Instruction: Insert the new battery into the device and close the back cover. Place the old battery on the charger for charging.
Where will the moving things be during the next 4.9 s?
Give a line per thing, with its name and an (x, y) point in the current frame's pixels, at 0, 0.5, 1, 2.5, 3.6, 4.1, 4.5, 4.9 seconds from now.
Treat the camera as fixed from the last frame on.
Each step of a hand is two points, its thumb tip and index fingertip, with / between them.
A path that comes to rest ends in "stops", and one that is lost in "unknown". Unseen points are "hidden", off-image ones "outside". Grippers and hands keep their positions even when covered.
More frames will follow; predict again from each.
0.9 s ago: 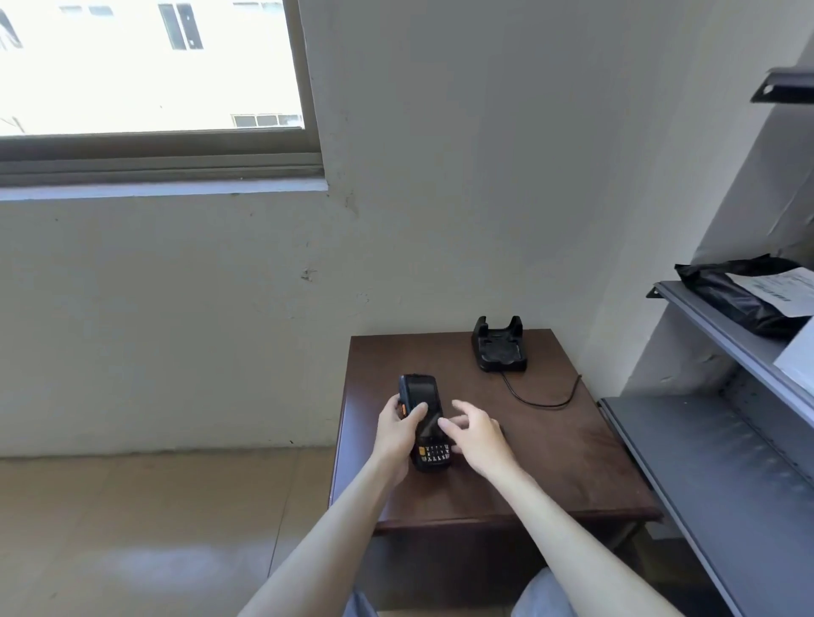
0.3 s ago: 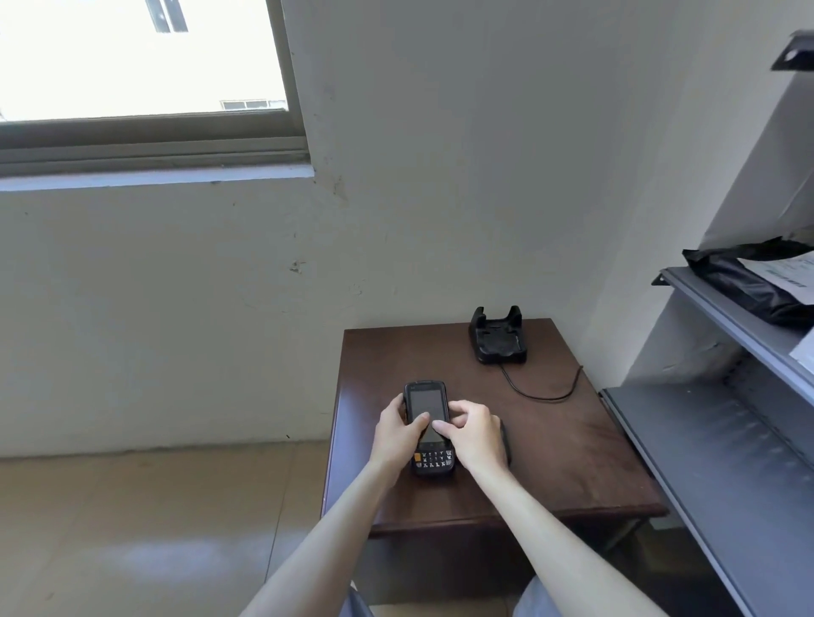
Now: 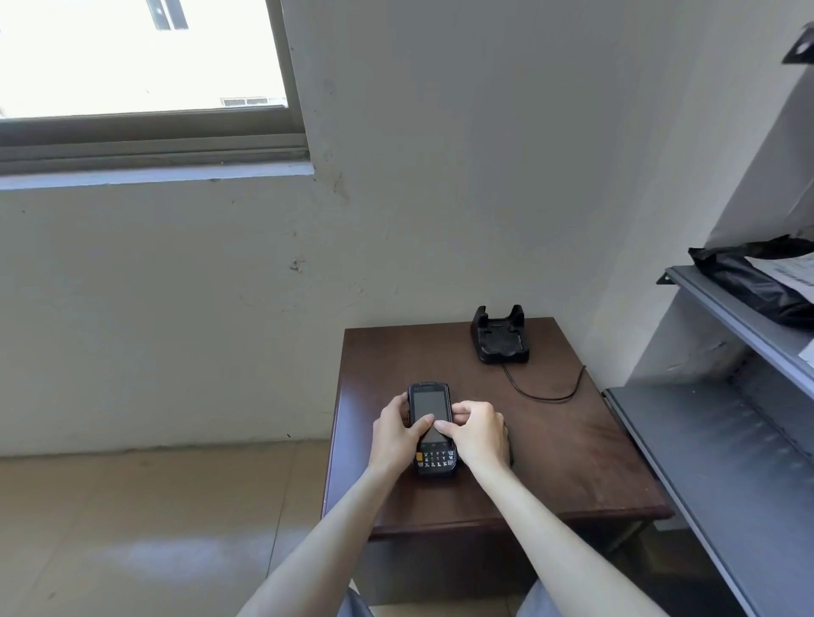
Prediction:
black battery with white label: hidden hidden hidden hidden (493, 444) (493, 433) (472, 420) (463, 418)
left hand: (430, 417)/(417, 395) (429, 416)/(419, 400) (430, 415)/(420, 397) (430, 415)/(416, 399) (438, 442)/(409, 412) (431, 426)/(404, 385) (470, 416)/(461, 403) (457, 434)/(447, 423)
right hand: (439, 422)/(453, 409) (434, 421)/(449, 406) (435, 426)/(450, 415) (435, 427)/(449, 416) (497, 468)/(494, 439) (489, 454)/(511, 433) (466, 448)/(488, 417) (466, 424)/(467, 415)

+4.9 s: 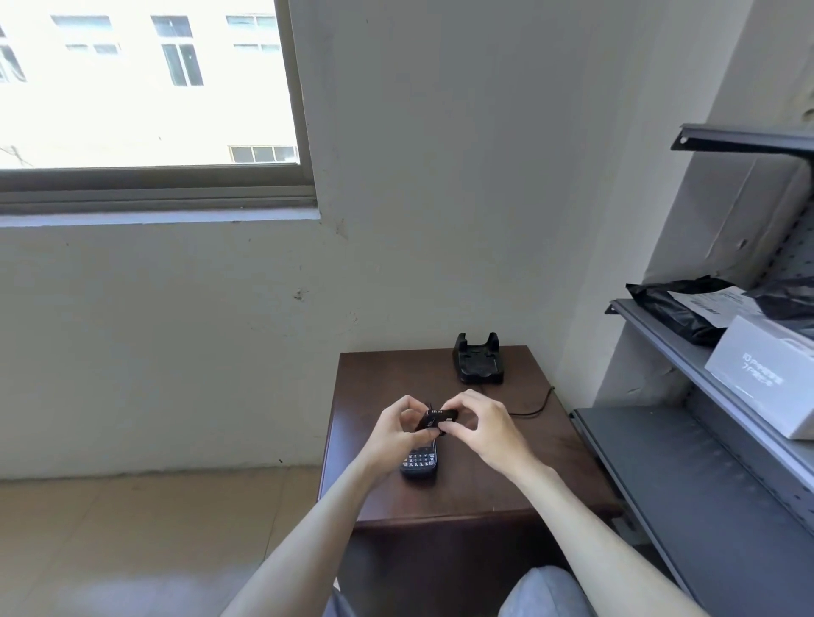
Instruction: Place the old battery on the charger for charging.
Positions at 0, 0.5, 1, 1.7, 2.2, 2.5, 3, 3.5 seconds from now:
black battery with white label: (439, 420) (438, 410) (460, 382) (470, 359) (480, 359) stops
left hand: (435, 434)/(426, 424) (444, 430)/(431, 395) (458, 400)/(449, 371) (463, 368)/(469, 362) (472, 365)/(476, 355) (471, 367)/(471, 353) (475, 368)/(474, 352) (477, 368)/(475, 350)
right hand: (442, 424)/(442, 416) (445, 412)/(450, 409) (478, 382)/(476, 378) (514, 368)/(501, 362) (509, 368)/(502, 359) (505, 368)/(502, 358) (504, 374)/(501, 360) (504, 375)/(501, 361)

